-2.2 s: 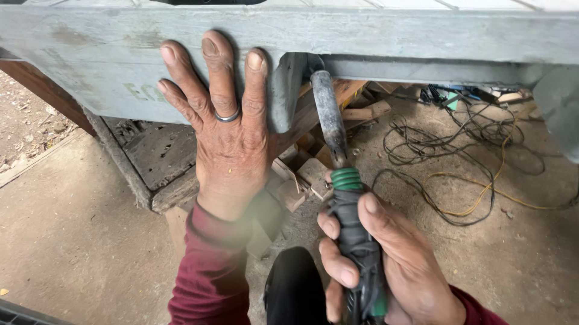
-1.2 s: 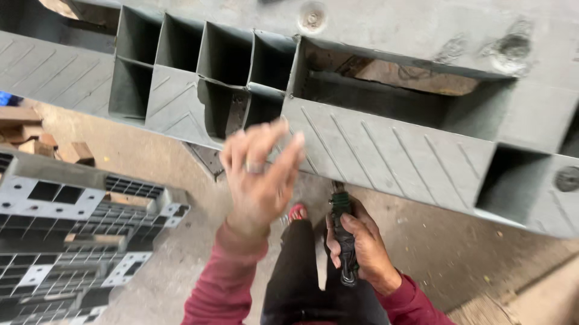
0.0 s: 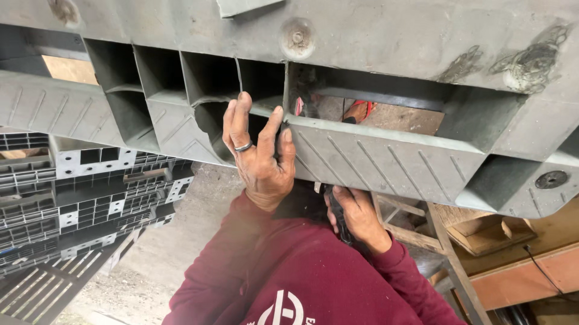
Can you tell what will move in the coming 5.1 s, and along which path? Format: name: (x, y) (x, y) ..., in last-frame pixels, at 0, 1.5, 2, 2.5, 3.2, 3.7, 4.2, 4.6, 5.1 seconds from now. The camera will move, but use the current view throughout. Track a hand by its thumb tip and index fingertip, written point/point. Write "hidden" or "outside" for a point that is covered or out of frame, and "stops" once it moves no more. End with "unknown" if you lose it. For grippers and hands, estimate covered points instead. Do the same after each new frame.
soldering iron with green, black-taped handle: (332, 194) (319, 183) (319, 181) (319, 173) (311, 177) (310, 171) (309, 169) (309, 164) (310, 172)
left hand: (285, 134)/(277, 111) (285, 142)/(276, 130) (305, 177)/(309, 178) (321, 190)/(328, 176) (313, 192)/(312, 187) (296, 116)/(297, 94) (291, 108)/(291, 91) (295, 107)/(294, 88) (294, 102)/(294, 87)
right hand: (337, 188)/(329, 197) (323, 179)/(318, 181) (322, 187)/(313, 182) (322, 178)/(317, 175) (319, 173)/(310, 170) (317, 166)/(311, 167) (315, 163)/(307, 164) (316, 159)/(308, 163) (311, 182)/(305, 180)

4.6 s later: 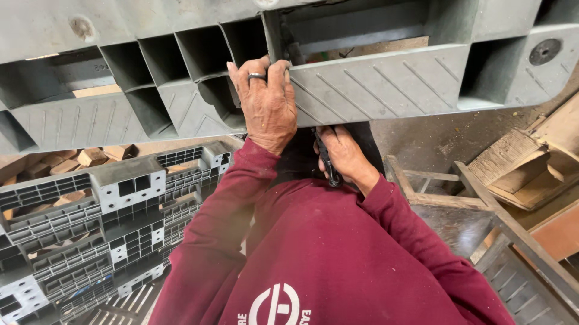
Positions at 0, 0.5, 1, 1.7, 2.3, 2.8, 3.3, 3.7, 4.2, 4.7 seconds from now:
soldering iron with green, black-taped handle: (318, 134) (321, 141) (321, 140) (327, 135) (449, 218) (402, 71) (339, 52) (345, 45) (340, 46) (332, 41)
left hand: (289, 78)/(284, 62) (287, 73)/(284, 61) (288, 74)/(286, 60) (277, 69)/(275, 56) (275, 62)/(270, 42) (280, 66)/(274, 47) (279, 66)/(272, 47) stops
right hand: (321, 126)/(316, 134) (323, 148)/(319, 151) (322, 147)/(319, 148) (326, 146)/(325, 147) (447, 237)/(445, 203) (418, 94)/(415, 75) (354, 53)/(344, 47) (358, 49)/(346, 42) (350, 48)/(344, 46) (352, 41)/(344, 61)

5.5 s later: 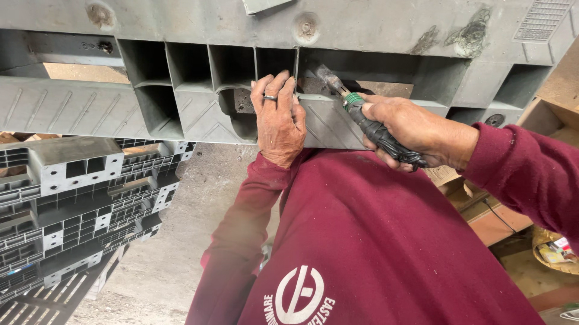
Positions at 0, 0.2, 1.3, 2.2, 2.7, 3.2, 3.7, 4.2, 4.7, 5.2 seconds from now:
soldering iron with green, black-taped handle: (352, 100) (351, 101) (365, 113) (353, 113) (355, 114) (363, 114) (349, 111) (355, 113) (383, 91) (377, 71)
left hand: (295, 101)/(293, 79) (295, 101)/(293, 79) (310, 123)/(304, 115) (302, 117)/(297, 111) (301, 115)/(296, 109) (302, 115)/(297, 109) (304, 115)/(298, 108) (304, 116)/(299, 108) (307, 112)/(302, 105) (310, 111)/(304, 104)
right hand: (367, 105)/(350, 105) (367, 108)/(349, 102) (375, 121)/(364, 99) (360, 123)/(350, 105) (363, 123)/(354, 101) (375, 126)/(364, 101) (363, 122)/(354, 93) (364, 125)/(358, 93) (401, 115)/(389, 73) (418, 91)/(374, 69)

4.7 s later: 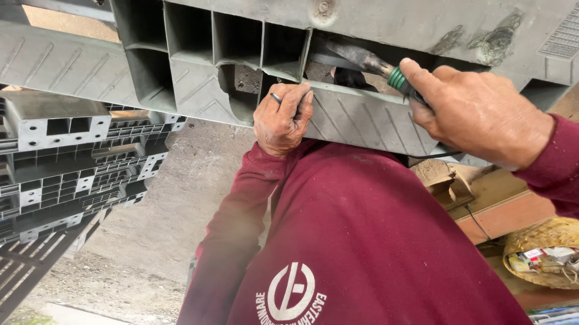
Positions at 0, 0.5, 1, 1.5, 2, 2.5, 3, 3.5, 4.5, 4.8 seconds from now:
soldering iron with green, black-taped handle: (398, 79) (395, 54) (419, 73) (415, 56) (409, 54) (405, 77) (383, 90) (385, 94) (403, 85) (407, 85)
left hand: (312, 92)/(308, 83) (315, 91)/(310, 82) (321, 80)/(316, 71) (328, 79)/(323, 71) (321, 79)/(317, 71) (322, 77)/(316, 68) (320, 79)/(316, 68) stops
right hand: (414, 106)/(408, 59) (437, 83)/(393, 52) (440, 100)/(426, 58) (462, 72)/(421, 45) (454, 70)/(414, 43) (421, 96)/(416, 62) (405, 98)/(387, 90) (403, 100)/(392, 99) (419, 101)/(413, 77) (424, 106)/(419, 73)

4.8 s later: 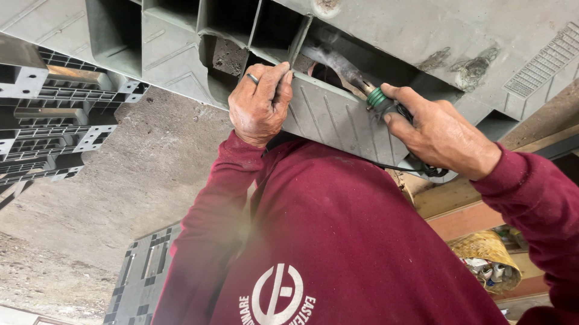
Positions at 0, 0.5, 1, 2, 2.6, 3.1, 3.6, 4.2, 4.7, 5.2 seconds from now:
soldering iron with green, black-taped handle: (377, 97) (382, 72) (386, 66) (390, 202) (418, 90) (414, 70) (414, 72) (411, 203) (348, 150) (333, 135)
left hand: (290, 73)/(285, 63) (290, 73)/(285, 63) (288, 70)/(283, 63) (239, 112)/(241, 112) (351, 140)/(352, 132) (345, 139)/(347, 134) (341, 139)/(344, 128) (323, 60)/(328, 44) (351, 20)/(354, 3) (358, 18)/outside
right hand: (389, 121)/(389, 88) (411, 102)/(389, 63) (422, 92)/(396, 55) (398, 228)/(398, 191) (431, 116)/(429, 75) (429, 94)/(422, 57) (428, 99)/(426, 60) (421, 224)/(412, 185) (346, 162)/(343, 147) (329, 144)/(326, 135)

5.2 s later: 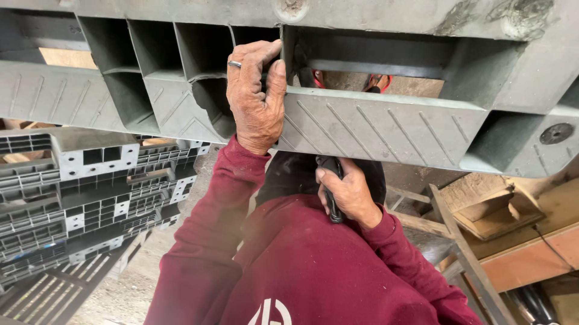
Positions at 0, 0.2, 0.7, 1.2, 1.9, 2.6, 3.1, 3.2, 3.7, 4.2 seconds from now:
soldering iron with green, black-taped handle: (326, 162) (320, 163) (318, 159) (316, 158) (315, 156) (317, 156) (315, 154) stops
left hand: (281, 63)/(278, 45) (281, 63)/(277, 45) (279, 89)/(268, 58) unknown
right hand: (321, 172)/(321, 164) (312, 170)/(314, 160) (310, 163)/(313, 147) (307, 164)/(316, 144) (305, 166)/(319, 141) (310, 163)/(328, 140) (307, 169)/(316, 145) (307, 165)/(314, 145) (301, 151)/(309, 144) (303, 150)/(309, 142)

